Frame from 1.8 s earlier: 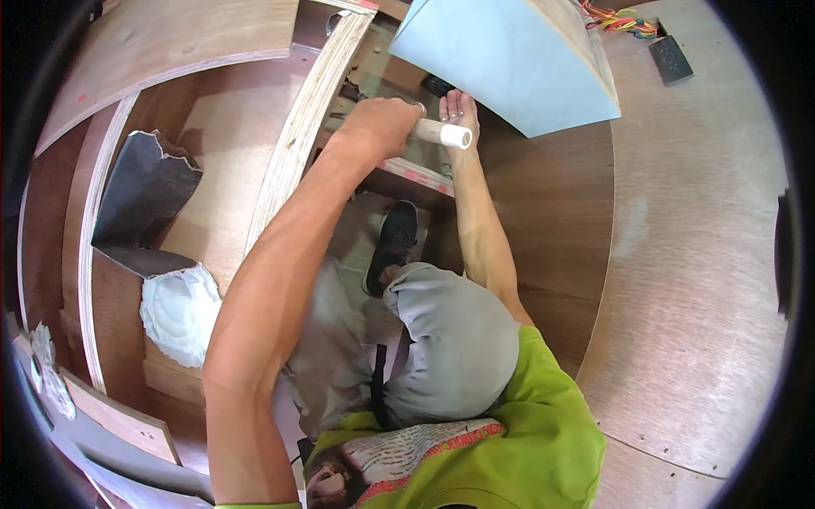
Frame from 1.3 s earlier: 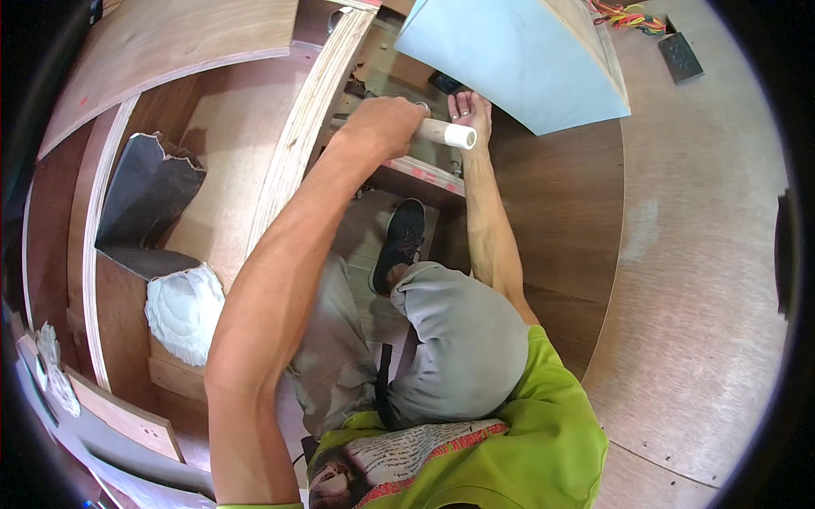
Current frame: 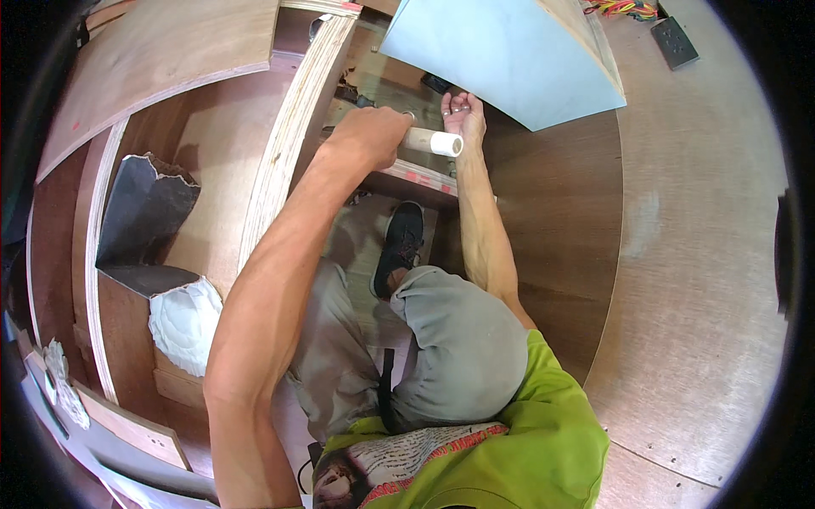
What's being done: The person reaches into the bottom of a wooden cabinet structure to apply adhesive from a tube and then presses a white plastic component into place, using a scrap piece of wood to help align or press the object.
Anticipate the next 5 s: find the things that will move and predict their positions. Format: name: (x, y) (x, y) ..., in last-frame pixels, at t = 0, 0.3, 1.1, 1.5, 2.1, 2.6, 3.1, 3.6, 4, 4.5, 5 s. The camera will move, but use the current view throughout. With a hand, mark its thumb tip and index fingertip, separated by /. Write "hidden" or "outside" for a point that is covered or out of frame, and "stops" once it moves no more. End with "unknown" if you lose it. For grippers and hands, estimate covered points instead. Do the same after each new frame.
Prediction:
metal file with white-capped wooden handle: (407, 137) (407, 138) (406, 143) (409, 147) (400, 165) (402, 166) (402, 151) (388, 150) (389, 109) (379, 106) (401, 92)
left hand: (382, 141)/(395, 132) (381, 141)/(397, 134) (387, 148)/(402, 138) (386, 149)/(401, 143) (379, 171)/(396, 161) (381, 174)/(393, 163) (395, 162)/(409, 152) (406, 119)/(419, 99) (422, 115)/(444, 97) (436, 123)/(457, 109) (428, 120)/(445, 108)
right hand: (469, 93)/(469, 94) (463, 90)/(463, 84) (444, 80)/(443, 76) (424, 73)/(421, 66) (388, 58)/(381, 53) (390, 61)/(381, 56) (407, 113)/(391, 126) (404, 94)/(390, 93) (396, 74)/(383, 73) (391, 63)/(381, 68) (396, 62)/(391, 72)

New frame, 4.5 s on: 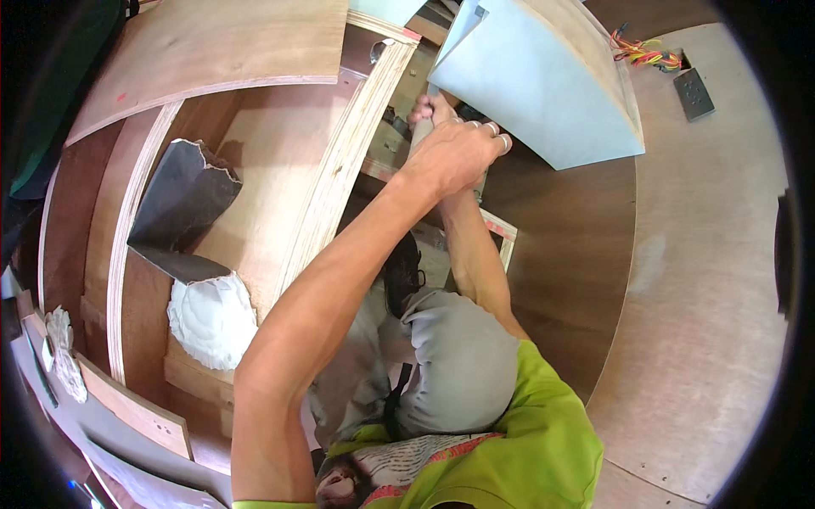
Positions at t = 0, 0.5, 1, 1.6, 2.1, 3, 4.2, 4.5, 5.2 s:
metal file with white-capped wooden handle: (423, 132) (444, 122) (458, 128) (417, 127) (424, 128) (421, 129) (427, 138) (435, 133) hidden
left hand: (475, 156)/(495, 145) (469, 153)/(485, 143) (479, 156)/(490, 151) (475, 158)/(491, 150) (470, 157)/(484, 148) (471, 155)/(484, 149) (448, 132)/(452, 115) (427, 168)/(425, 146) (399, 177)/(397, 175)
right hand: (436, 93)/(426, 96) (439, 92)/(434, 101) (443, 109)/(439, 113) (425, 87)/(423, 93) (426, 93)/(424, 100) (428, 94)/(424, 104) (434, 103)/(431, 104) (428, 114)/(423, 118) (457, 102)/(454, 90)

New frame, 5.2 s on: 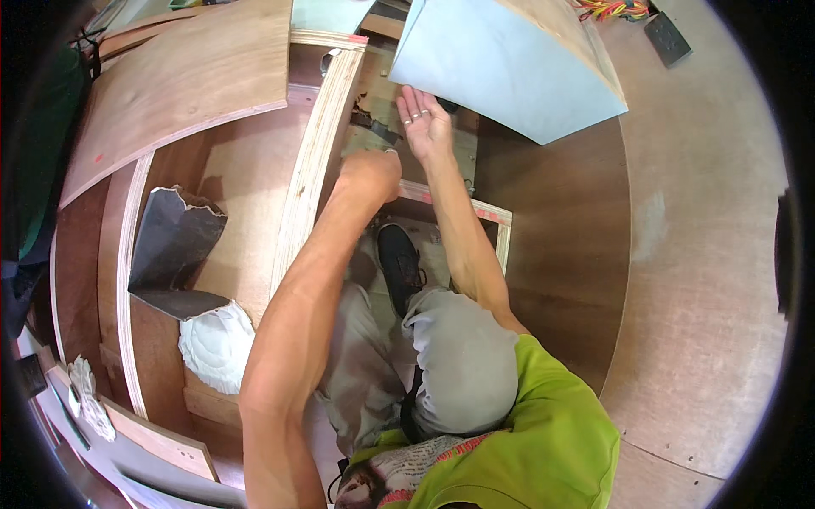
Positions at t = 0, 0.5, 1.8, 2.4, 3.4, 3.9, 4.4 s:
right hand: (426, 95)/(422, 83) (468, 106)/(467, 105) (485, 115)/(483, 111) (477, 111)/(476, 113) stops

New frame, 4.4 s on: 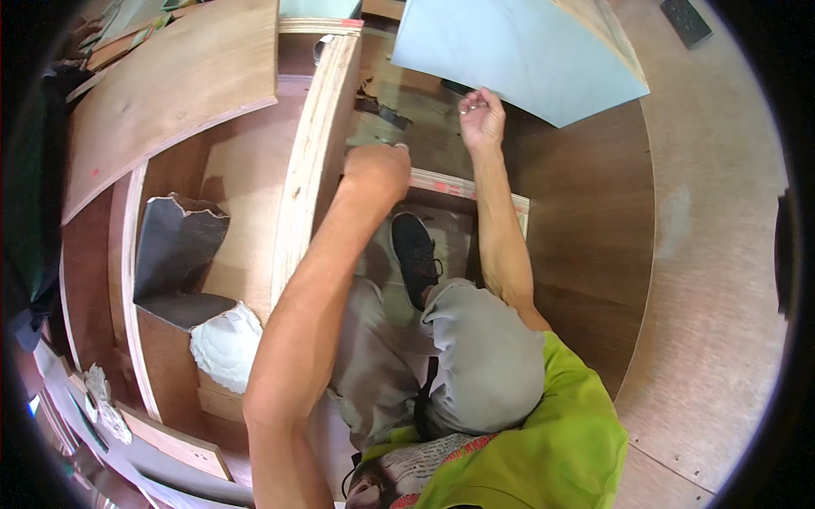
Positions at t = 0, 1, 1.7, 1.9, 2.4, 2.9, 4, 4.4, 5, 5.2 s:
right hand: (483, 88)/(486, 91) (415, 81)/(406, 65) (396, 78)/(392, 72) (393, 75)/(392, 70) (382, 66)/(380, 64) (385, 68)/(381, 70) (503, 101)/(505, 106) (501, 101)/(506, 108) (535, 126)/(539, 118) (547, 129)/(549, 122)

